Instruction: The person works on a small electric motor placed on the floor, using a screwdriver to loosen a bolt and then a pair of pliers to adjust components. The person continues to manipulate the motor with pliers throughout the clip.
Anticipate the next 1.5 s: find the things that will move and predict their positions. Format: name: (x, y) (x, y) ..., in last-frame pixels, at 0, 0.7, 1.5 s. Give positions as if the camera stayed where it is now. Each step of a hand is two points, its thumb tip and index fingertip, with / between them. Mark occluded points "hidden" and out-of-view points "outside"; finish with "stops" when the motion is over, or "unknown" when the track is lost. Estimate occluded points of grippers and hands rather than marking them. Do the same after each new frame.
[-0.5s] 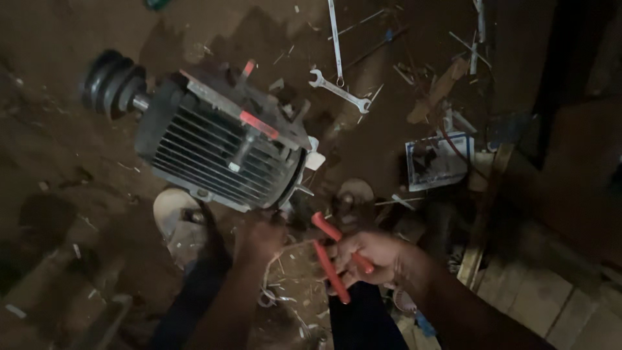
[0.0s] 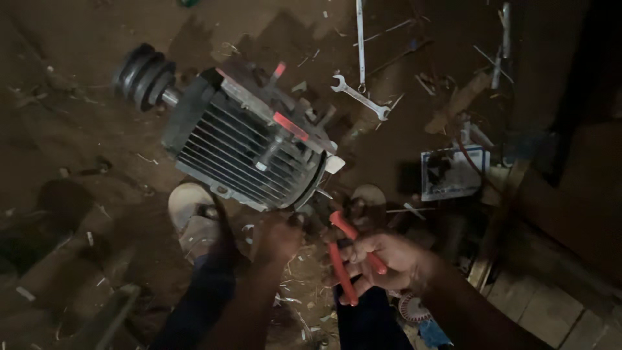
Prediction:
red-handled pliers: (338, 241) (335, 241) (338, 261)
left hand: (314, 208)/(294, 207) (308, 274)/(303, 277) (323, 298)/(321, 298)
right hand: (344, 248)/(312, 250) (331, 244)/(320, 251) (333, 257)/(310, 254)

